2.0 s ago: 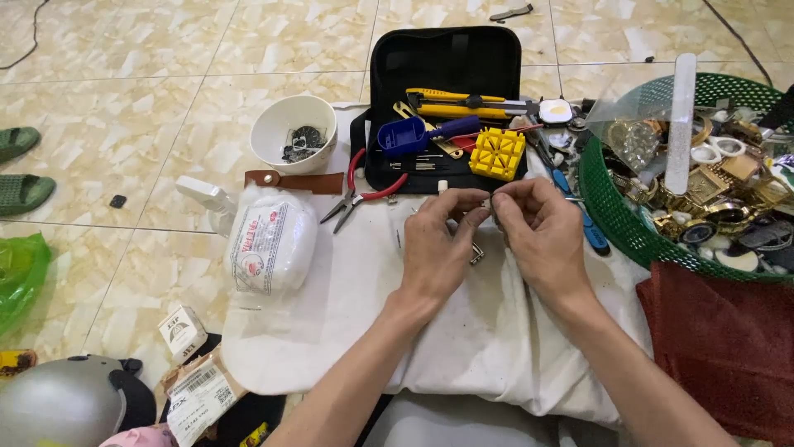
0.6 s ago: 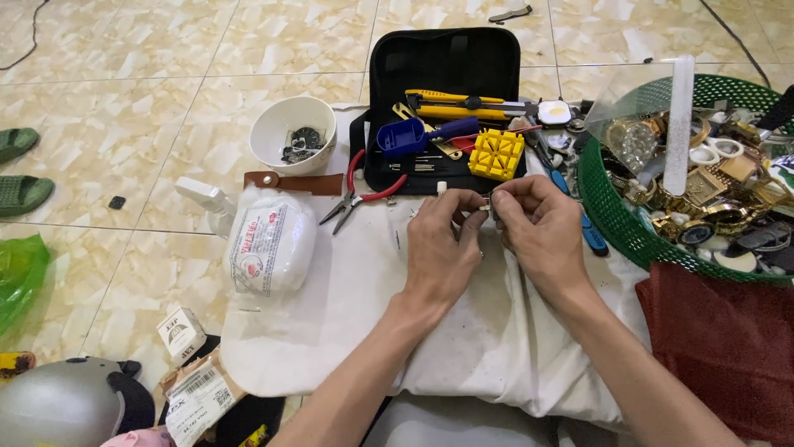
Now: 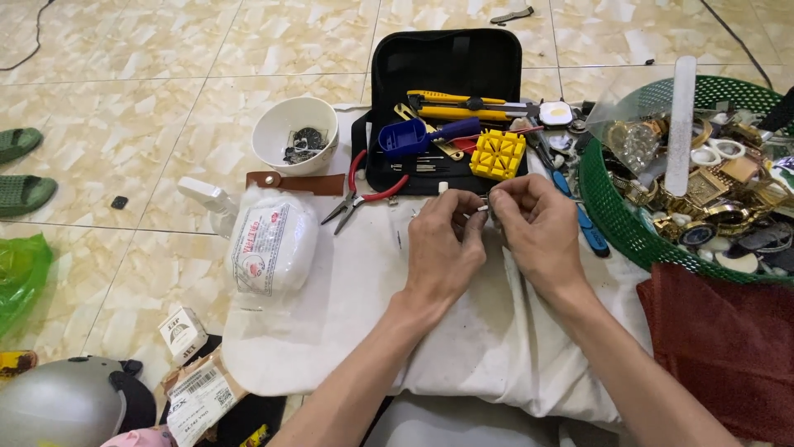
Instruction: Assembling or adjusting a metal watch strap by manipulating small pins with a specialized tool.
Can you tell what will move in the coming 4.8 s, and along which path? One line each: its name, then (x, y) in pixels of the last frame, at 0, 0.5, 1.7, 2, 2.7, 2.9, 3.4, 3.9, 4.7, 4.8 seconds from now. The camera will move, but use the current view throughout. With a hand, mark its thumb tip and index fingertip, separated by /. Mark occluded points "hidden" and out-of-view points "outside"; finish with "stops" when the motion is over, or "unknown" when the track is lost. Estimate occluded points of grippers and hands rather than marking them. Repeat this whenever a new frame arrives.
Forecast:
left hand: (478, 218)/(479, 209) (476, 217)/(480, 206) (477, 215)/(483, 206) (477, 214)/(482, 206) (473, 213)/(475, 203) (474, 213)/(478, 205) (475, 212)/(475, 202) (476, 210)/(475, 198) (472, 206)/(471, 195) (472, 205)/(471, 193)

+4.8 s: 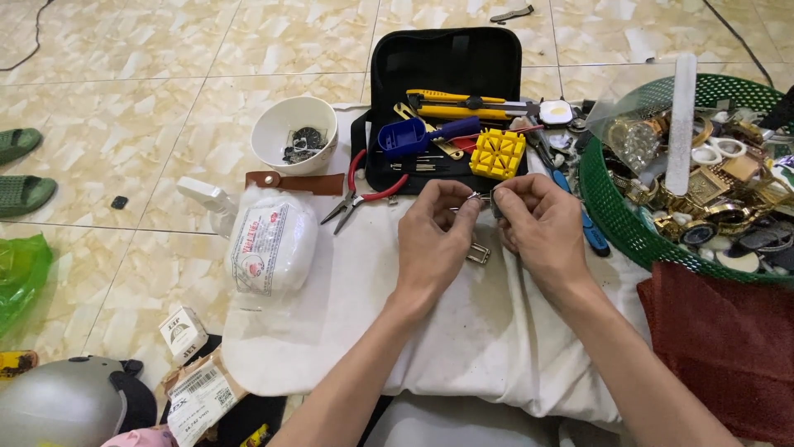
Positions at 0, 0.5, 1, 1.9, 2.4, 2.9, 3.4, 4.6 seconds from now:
left hand: (473, 205)/(472, 192) (475, 202)/(475, 187) (479, 209)/(478, 198) (478, 210)/(481, 203) (478, 210)/(481, 203) (477, 211)/(481, 206) (476, 212)/(479, 204) (481, 205)/(484, 196)

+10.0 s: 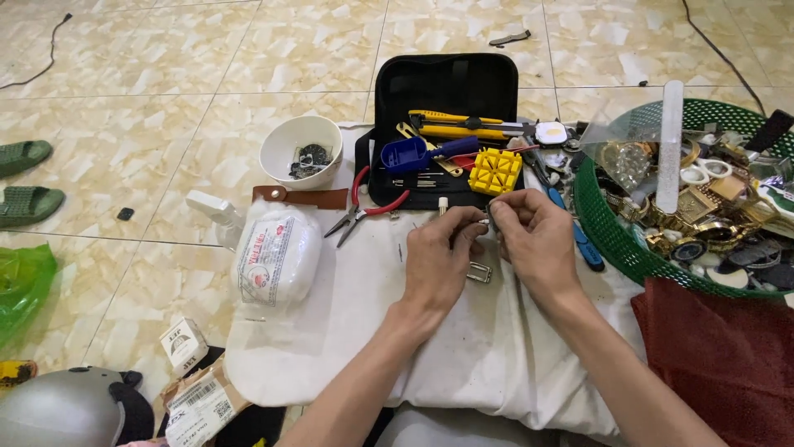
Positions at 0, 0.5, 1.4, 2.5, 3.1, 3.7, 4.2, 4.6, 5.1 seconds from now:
silver metal watch strap piece: (484, 221) (481, 220) (453, 202) (452, 208) (457, 207) (426, 219) (428, 219) (431, 219) (423, 217)
small dark grey strip: (491, 219) (490, 219) (494, 223) (496, 224) (490, 225) (485, 242) stops
left hand: (477, 225)/(486, 222) (475, 225)/(484, 221) (452, 206)/(454, 187) (454, 202)/(456, 199) (471, 208)/(470, 205) (419, 213)/(424, 212) (422, 216)/(422, 214) stops
right hand: (498, 206)/(492, 205) (497, 209)/(490, 205) (499, 214)/(492, 205) (501, 213)/(499, 208) (499, 199)/(502, 231) (526, 219)/(528, 205) (517, 214)/(517, 215) (523, 210)/(521, 212) (521, 229)/(517, 219)

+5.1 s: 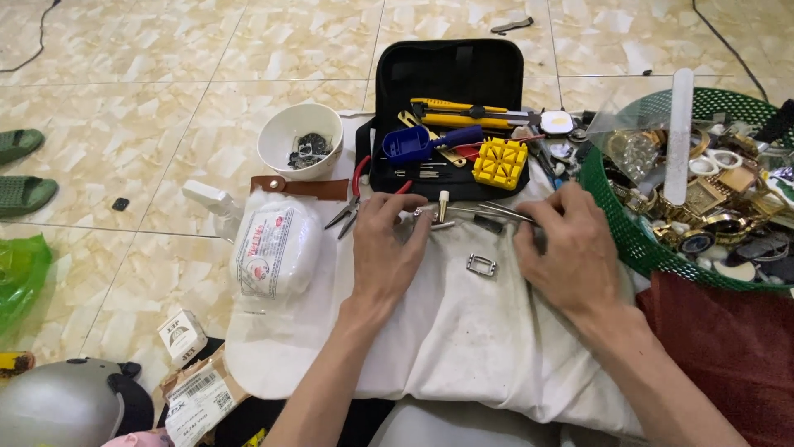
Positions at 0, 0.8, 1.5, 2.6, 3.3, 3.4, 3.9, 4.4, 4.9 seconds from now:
silver metal watch strap piece: (426, 212) (389, 246) stops
metal tweezers: (509, 212) (341, 240) (293, 228) (261, 214) (219, 237) (219, 240) (184, 249) (214, 256) (199, 236)
plastic bag of cotton wool: (277, 246) (277, 246) (325, 235) (342, 210) (309, 234) (305, 238) (307, 244) (275, 285) (275, 285)
small cotton tuft: hidden hidden hidden hidden hidden hidden (236, 206) (277, 214) (240, 195)
left hand: (428, 213)/(425, 205) (397, 215)/(389, 193) (361, 234)/(290, 224) (383, 220)/(324, 196) (349, 237)/(289, 226) (344, 244)/(286, 229) (351, 238)/(292, 233) (279, 224)/(274, 207) (283, 219)/(283, 215)
right hand: (524, 225)/(521, 214) (444, 241)/(433, 242) (369, 220)/(365, 214) (363, 197)/(358, 192) (334, 212)/(333, 205) (329, 217)/(329, 210) (294, 218)/(285, 216) (319, 228)/(313, 229) (284, 219)/(277, 213)

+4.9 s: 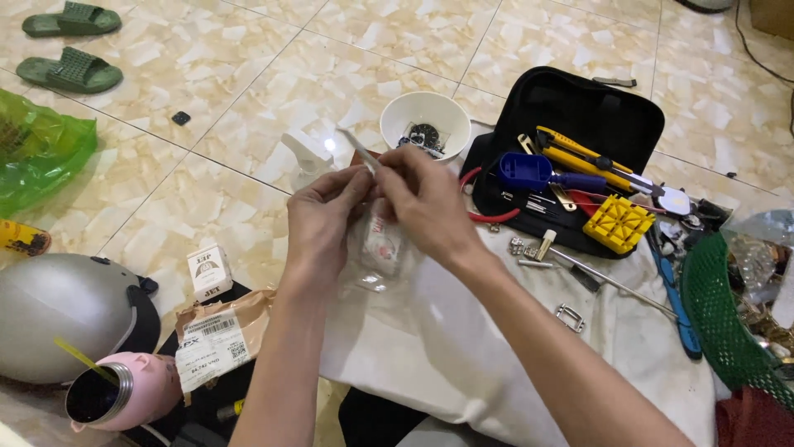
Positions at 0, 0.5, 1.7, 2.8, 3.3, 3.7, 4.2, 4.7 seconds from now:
metal tweezers: (370, 159) (369, 174) (369, 177) (369, 175) (358, 177) stops
small cotton tuft: (346, 133) (343, 158) (340, 160) (340, 162) (336, 169) stops
left hand: (371, 175)/(366, 171) (343, 163)/(345, 166) (334, 163)/(338, 156) (339, 168)/(339, 159) (356, 184)/(303, 158) (344, 186)/(308, 165) (334, 186)/(311, 168) (348, 184)/(308, 160)
right hand: (383, 175)/(372, 166) (382, 188)/(372, 182) (388, 189)/(381, 181) (387, 184)/(379, 182) (370, 181)/(368, 183) stops

